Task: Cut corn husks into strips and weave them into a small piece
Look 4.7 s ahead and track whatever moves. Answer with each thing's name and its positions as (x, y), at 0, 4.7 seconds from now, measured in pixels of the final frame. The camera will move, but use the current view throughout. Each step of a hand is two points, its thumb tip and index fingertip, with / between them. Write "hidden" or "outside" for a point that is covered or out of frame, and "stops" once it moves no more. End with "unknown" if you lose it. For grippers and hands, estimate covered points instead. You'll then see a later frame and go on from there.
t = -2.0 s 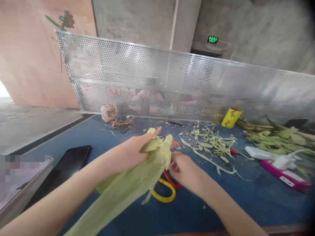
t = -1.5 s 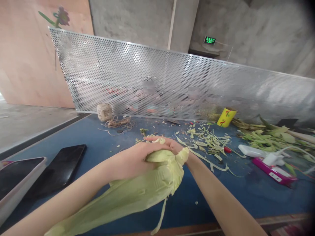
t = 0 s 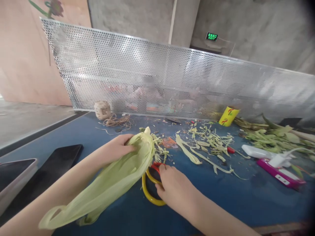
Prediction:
large pale green corn husk bunch: (111, 184) (171, 150)
yellow and red handled scissors: (153, 176) (224, 159)
left hand: (140, 147)/(141, 147) (186, 133)/(191, 138)
right hand: (160, 186)/(159, 175) (215, 161)/(227, 174)

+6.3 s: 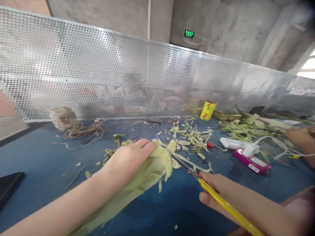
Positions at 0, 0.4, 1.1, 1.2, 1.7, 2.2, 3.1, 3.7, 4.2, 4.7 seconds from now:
large pale green corn husk bunch: hidden (129, 182) (128, 171) (130, 177) (135, 192) (128, 199) (121, 222) (137, 201) (118, 198) (102, 207)
yellow and red handled scissors: hidden (200, 174) (208, 163) (206, 147) (183, 142) (193, 135) (184, 148) (163, 143) (196, 131) (175, 142)

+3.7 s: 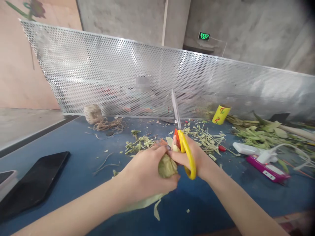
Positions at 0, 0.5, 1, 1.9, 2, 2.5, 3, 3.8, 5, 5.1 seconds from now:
large pale green corn husk bunch: (160, 177) (146, 173) (135, 176) (145, 198) (143, 199) (128, 192) (129, 201) (129, 207) (125, 208) (121, 207)
yellow and red handled scissors: (181, 136) (210, 129) (190, 137) (158, 150) (160, 150) (181, 151) (181, 159) (179, 162) (185, 162) (185, 162)
left hand: (177, 177)/(170, 163) (152, 179)/(154, 162) (143, 127)/(148, 136) (145, 157)/(143, 163) (144, 161)/(144, 164) (127, 148)/(129, 147) (128, 152)/(129, 146) (128, 158)/(132, 148) (138, 155)/(135, 158) (139, 155)/(134, 159)
right hand: (170, 154)/(175, 146) (191, 140)/(200, 139) unknown

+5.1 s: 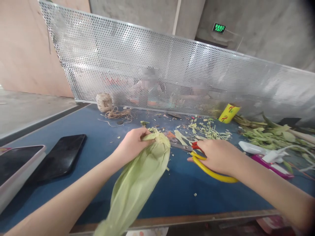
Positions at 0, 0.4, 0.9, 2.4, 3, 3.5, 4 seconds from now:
large pale green corn husk bunch: (139, 182) (130, 179) (133, 185) (132, 189) (135, 187) (135, 187) (137, 188)
yellow and red handled scissors: (195, 151) (203, 159) (202, 157) (199, 171) (199, 176) (198, 176) (202, 178)
left hand: (154, 141)/(149, 144) (158, 141)/(153, 145) (160, 142)/(160, 144) (158, 152)/(164, 153) (160, 150)/(160, 139) (165, 153)/(164, 142) (165, 154)/(160, 137)
right hand: (189, 156)/(201, 154) (194, 163)/(210, 166) (196, 166)/(208, 162) (192, 173)/(204, 179) (192, 179)/(203, 185) (190, 181)/(194, 182) (194, 186)/(203, 188)

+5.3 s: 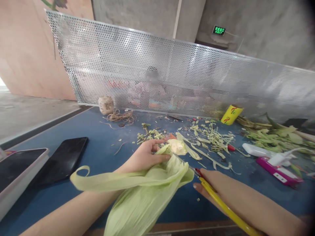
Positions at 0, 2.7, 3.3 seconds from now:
large pale green corn husk bunch: (147, 191) (185, 147) (183, 138)
yellow and red handled scissors: (203, 180) (227, 158) (223, 140)
left hand: (171, 157)/(165, 143) (203, 132)/(202, 134) (199, 126)/(197, 125)
right hand: (194, 183)/(201, 187) (213, 151)/(217, 161) (214, 136)/(220, 145)

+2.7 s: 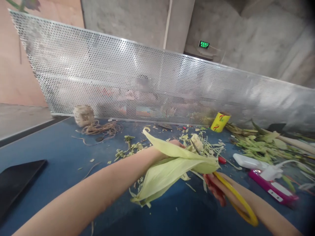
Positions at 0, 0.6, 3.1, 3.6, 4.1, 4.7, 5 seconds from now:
large pale green corn husk bunch: (170, 169) (170, 155) hidden hidden (191, 156) (197, 154) (197, 154)
yellow and red handled scissors: (219, 182) (214, 155) hidden hidden (199, 143) (176, 157) (175, 178)
narrow corn husk strip: (180, 164) (180, 164) (180, 164) (180, 164) (164, 150) (137, 164) (146, 171)
left hand: (190, 150)/(189, 151) (186, 141)/(184, 139) (153, 174)/(160, 163) (167, 151)/(166, 146) (158, 135)/(157, 137) (120, 142)/(121, 143) (134, 143)/(134, 142)
right hand: (202, 173)/(208, 184) (204, 150)/(211, 162) unknown

